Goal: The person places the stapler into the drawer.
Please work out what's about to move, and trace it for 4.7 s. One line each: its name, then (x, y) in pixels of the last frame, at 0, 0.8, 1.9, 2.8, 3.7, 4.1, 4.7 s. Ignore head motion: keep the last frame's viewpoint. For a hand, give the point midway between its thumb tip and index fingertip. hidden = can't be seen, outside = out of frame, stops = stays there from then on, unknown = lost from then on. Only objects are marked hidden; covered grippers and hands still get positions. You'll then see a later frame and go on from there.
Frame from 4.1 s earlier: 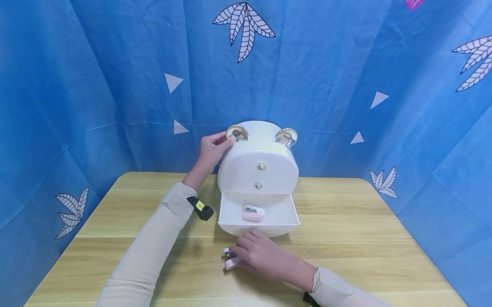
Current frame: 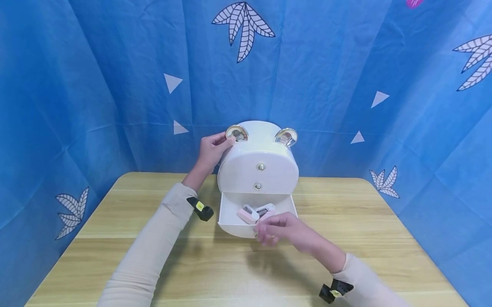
small pink and white stapler: (266, 211) (266, 211) (266, 210) (264, 201) hidden hidden hidden
white drawer with pearl knob: (258, 220) (258, 220) (259, 217) (256, 208) (256, 203) stops
right hand: (255, 232) (254, 242) (255, 236) (251, 222) (252, 211) (252, 209) (252, 206)

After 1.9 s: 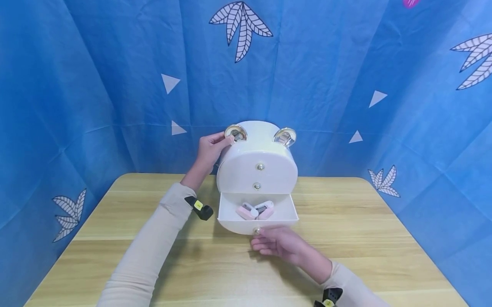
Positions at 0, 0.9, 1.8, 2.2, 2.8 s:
white drawer with pearl knob: (258, 217) (255, 208) (255, 203) stops
right hand: (253, 236) (250, 222) (251, 211) (250, 209) (251, 206)

